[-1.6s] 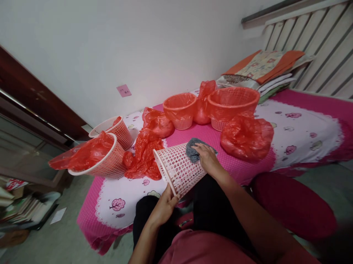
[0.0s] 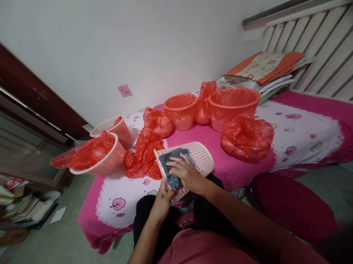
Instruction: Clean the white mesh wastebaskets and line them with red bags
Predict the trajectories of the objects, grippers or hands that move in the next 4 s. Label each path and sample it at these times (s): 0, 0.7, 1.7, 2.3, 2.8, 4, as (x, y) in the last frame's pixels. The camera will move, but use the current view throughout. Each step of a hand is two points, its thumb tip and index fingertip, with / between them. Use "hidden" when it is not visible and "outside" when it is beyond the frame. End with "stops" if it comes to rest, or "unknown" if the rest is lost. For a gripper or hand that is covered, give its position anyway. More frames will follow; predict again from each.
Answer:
gray cleaning cloth: (175, 165) (190, 150) (205, 158) (204, 158) (178, 167) (199, 147)
left hand: (177, 185)/(172, 169) (178, 187)/(171, 172) (178, 187)/(171, 172) (176, 182)/(171, 170) (177, 184)/(174, 171) (184, 191)/(179, 177)
right hand: (177, 172)/(169, 177) (192, 154)/(184, 150) (199, 169)/(199, 162) (201, 169)/(197, 163) (179, 182)/(171, 174) (195, 154)/(189, 147)

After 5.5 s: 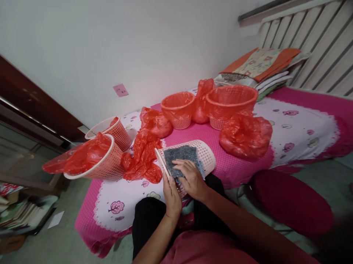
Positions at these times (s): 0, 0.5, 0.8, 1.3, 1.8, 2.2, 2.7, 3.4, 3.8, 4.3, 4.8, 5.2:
white mesh wastebasket: hidden (184, 167) (183, 169) (184, 168) (182, 168) (180, 168) (181, 166) (184, 166) (184, 163) (178, 151) (184, 154) (188, 157)
gray cleaning cloth: (180, 160) (179, 155) (190, 147) (205, 145) (202, 143) (201, 143) (201, 142) (201, 145) (202, 145) (196, 133) (171, 154) (193, 138)
right hand: (181, 175)/(172, 169) (169, 166)/(166, 157) (182, 154)/(183, 145) (204, 148)/(204, 143) (201, 146)/(203, 142) (199, 144)/(202, 142) (200, 146)/(201, 143) (202, 145)/(199, 142) (201, 142)/(198, 142) (197, 137)/(193, 132) (169, 168)/(161, 155) (191, 141)/(188, 137)

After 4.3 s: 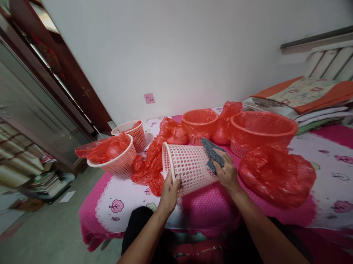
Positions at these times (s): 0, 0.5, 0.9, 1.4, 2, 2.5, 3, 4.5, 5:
white mesh wastebasket: (190, 168) (194, 173) (198, 177) (196, 176) (197, 178) (194, 177) (191, 172) (180, 159) (192, 168)
gray cleaning cloth: (213, 155) (181, 169) (208, 158) (209, 158) (189, 171) (208, 159) (183, 169) (215, 163) (230, 143)
right hand: (212, 159)/(209, 152) (176, 182)/(172, 167) (205, 160)/(203, 155) (202, 158)/(202, 154) (183, 183)/(177, 170) (201, 159)/(200, 154) (181, 179)/(176, 165) (213, 152)/(211, 158) (244, 144)/(234, 142)

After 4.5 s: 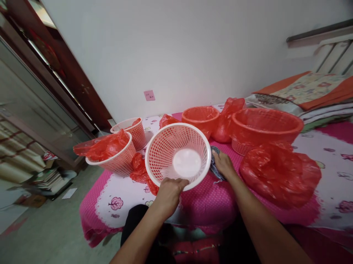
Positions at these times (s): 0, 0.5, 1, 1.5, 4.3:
white mesh wastebasket: (180, 158) (191, 167) (196, 170) stops
gray cleaning cloth: (216, 162) (232, 141) (223, 144) (222, 144) (236, 136)
left hand: (179, 189)/(190, 186) (186, 196)/(188, 198) (193, 202)/(195, 204) (172, 177)/(163, 162) (181, 169)/(181, 150)
right hand: (213, 150)/(211, 156) (246, 142)/(236, 140) (228, 142)/(223, 143) (220, 147)/(220, 143) (234, 145)/(228, 135)

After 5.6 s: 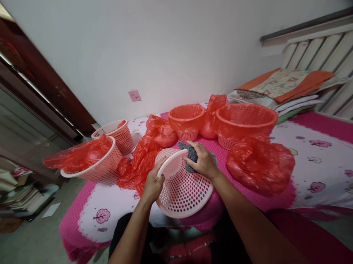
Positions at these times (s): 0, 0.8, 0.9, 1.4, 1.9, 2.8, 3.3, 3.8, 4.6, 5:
white mesh wastebasket: (181, 181) (178, 182) (178, 182) (175, 182) (166, 171) (168, 164) (173, 176) (170, 171) (178, 174) (175, 173)
gray cleaning cloth: (192, 155) (193, 158) (194, 160) (194, 162) (194, 166) (195, 163) (200, 161) (196, 161) (204, 157) (201, 157)
left hand: (165, 176)/(168, 159) (160, 176)/(162, 162) (156, 177)/(159, 162) (154, 171)/(154, 162) (146, 169)/(143, 165) (150, 173)/(150, 172) (150, 170)/(148, 163) (147, 170)/(144, 167) (155, 172)/(152, 166) (150, 170)/(148, 167)
right hand: (185, 156)/(185, 142) (187, 157)/(193, 153) (187, 159)/(194, 155) (186, 161)/(193, 156) (188, 158)/(193, 155) (192, 154)/(197, 154) (194, 156)/(197, 155) (192, 153)/(196, 153) (200, 152)/(201, 149) (196, 153)/(198, 151)

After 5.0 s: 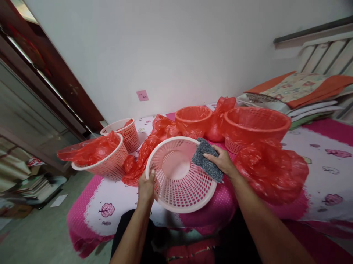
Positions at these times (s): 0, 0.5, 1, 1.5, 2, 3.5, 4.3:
white mesh wastebasket: (180, 173) (180, 164) (183, 166) (182, 167) (180, 163) (178, 159) (172, 161)
gray cleaning cloth: (207, 159) (210, 158) (214, 158) (210, 157) (210, 158) (218, 153) (223, 152)
left hand: (156, 169)/(154, 165) (158, 171)/(159, 172) stops
right hand: (203, 155)/(205, 153) (208, 150)/(206, 147) (212, 152)/(210, 147) (208, 149)/(207, 147) (208, 152)/(208, 151) (224, 143)/(219, 147) (238, 142)/(225, 143)

